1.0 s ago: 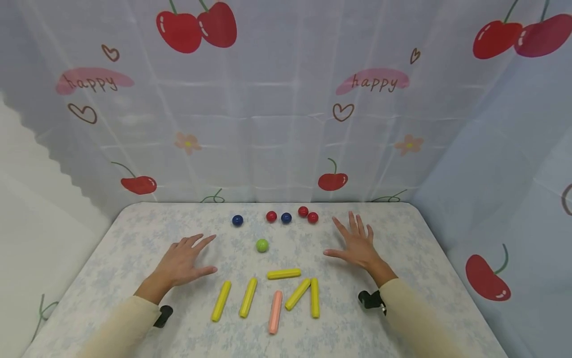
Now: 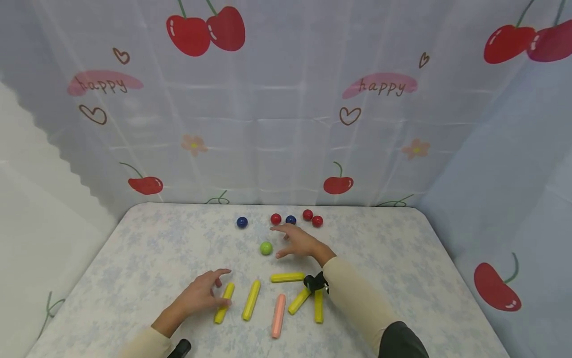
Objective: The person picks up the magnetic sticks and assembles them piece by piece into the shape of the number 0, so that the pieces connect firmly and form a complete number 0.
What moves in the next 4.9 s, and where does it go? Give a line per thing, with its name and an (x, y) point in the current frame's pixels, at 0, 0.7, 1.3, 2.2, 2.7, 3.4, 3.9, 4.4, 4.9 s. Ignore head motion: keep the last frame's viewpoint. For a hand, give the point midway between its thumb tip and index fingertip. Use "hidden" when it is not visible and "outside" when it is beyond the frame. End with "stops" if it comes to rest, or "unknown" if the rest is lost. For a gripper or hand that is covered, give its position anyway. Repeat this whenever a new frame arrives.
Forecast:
green magnetic ball: (266, 249) (265, 247) (266, 248) (269, 247) (269, 246) (270, 245) (271, 243) (279, 237) (279, 234)
yellow magnetic stick: (224, 302) (225, 302) (223, 300) (239, 247) (245, 241) (254, 235) (257, 234) stops
left hand: (234, 288) (234, 294) (232, 294) (246, 247) (251, 240) (258, 235) (264, 234) stops
right hand: (275, 242) (263, 251) (264, 251) (268, 250) (267, 249) (268, 247) (270, 246) (278, 238) (278, 234)

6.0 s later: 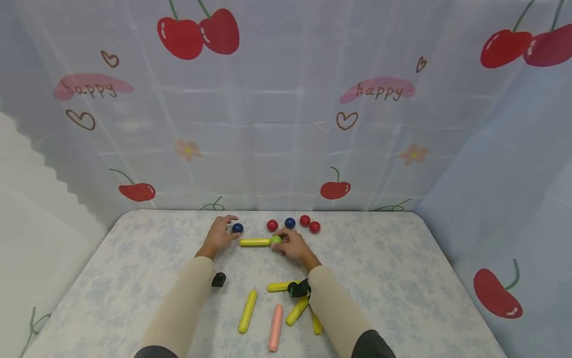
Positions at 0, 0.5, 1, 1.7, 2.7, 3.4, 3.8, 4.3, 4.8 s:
blue magnetic ball: (237, 229) (236, 230) (232, 238) stops
yellow magnetic stick: (248, 311) (248, 311) (248, 311) (248, 311) (248, 311) (248, 311) (246, 310) (232, 282) (230, 265)
left hand: (241, 227) (244, 230) (236, 238) (239, 240) (250, 278) (259, 302) (255, 300) (239, 273) (233, 257)

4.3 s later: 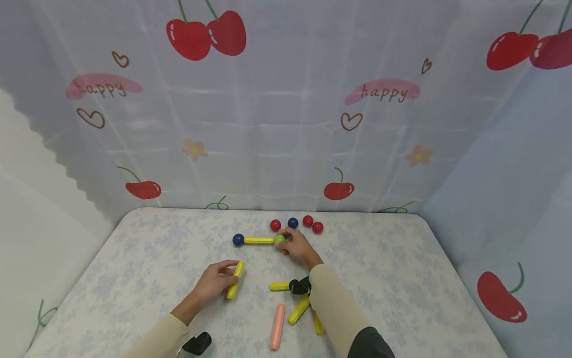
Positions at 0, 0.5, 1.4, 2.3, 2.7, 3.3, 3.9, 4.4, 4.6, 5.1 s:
yellow magnetic stick: (235, 280) (234, 263) (232, 261) stops
red magnetic ball: (275, 225) (275, 225) (275, 225) (275, 225) (275, 225) (275, 225) (276, 225) (264, 223) (253, 234) (231, 276)
left hand: (242, 272) (236, 256) (235, 255) (236, 256) (235, 247) (276, 222) (279, 225) (268, 223) (259, 236) (237, 278)

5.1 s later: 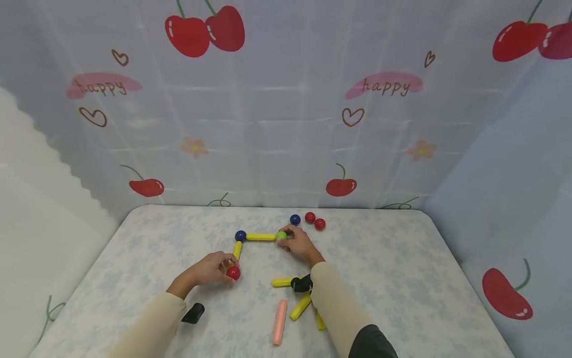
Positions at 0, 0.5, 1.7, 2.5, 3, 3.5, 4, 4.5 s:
yellow magnetic stick: (286, 282) (286, 282) (286, 282) (286, 282) (286, 282) (281, 282) (270, 276) (247, 296)
right hand: (281, 237) (281, 237) (281, 237) (280, 234) (281, 258) (277, 285) (269, 280) (246, 281)

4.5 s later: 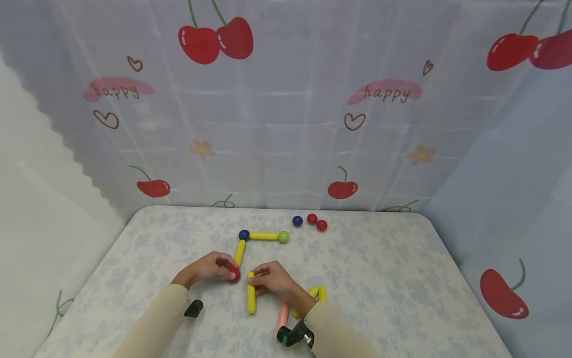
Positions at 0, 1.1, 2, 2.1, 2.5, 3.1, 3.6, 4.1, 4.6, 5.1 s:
yellow magnetic stick: (251, 293) (229, 298) (221, 291) stops
red magnetic ball: (322, 226) (322, 226) (322, 226) (322, 226) (322, 226) (322, 226) (321, 224) (312, 228) (270, 257) (226, 294)
right hand: (250, 278) (231, 296) (240, 283) (247, 276) (286, 245) (326, 228) (323, 225) (312, 229) (270, 258) (228, 297)

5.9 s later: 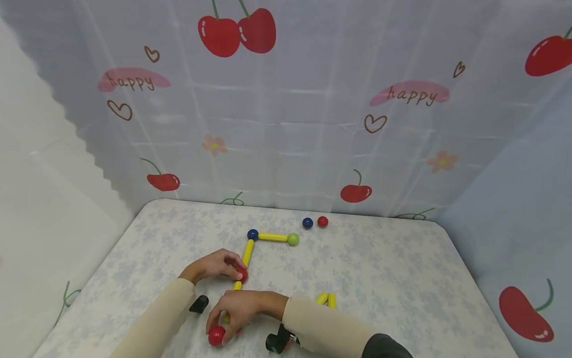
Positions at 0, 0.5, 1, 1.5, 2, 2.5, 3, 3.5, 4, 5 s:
pink magnetic stick: (295, 327) (295, 327) (295, 327) (295, 327) (295, 327) (295, 327) (290, 326) (277, 329) (259, 342) (246, 345)
right hand: (218, 336) (223, 332) (225, 333) (230, 322) (263, 313) (287, 326) (288, 328) (277, 329) (255, 337) (246, 341)

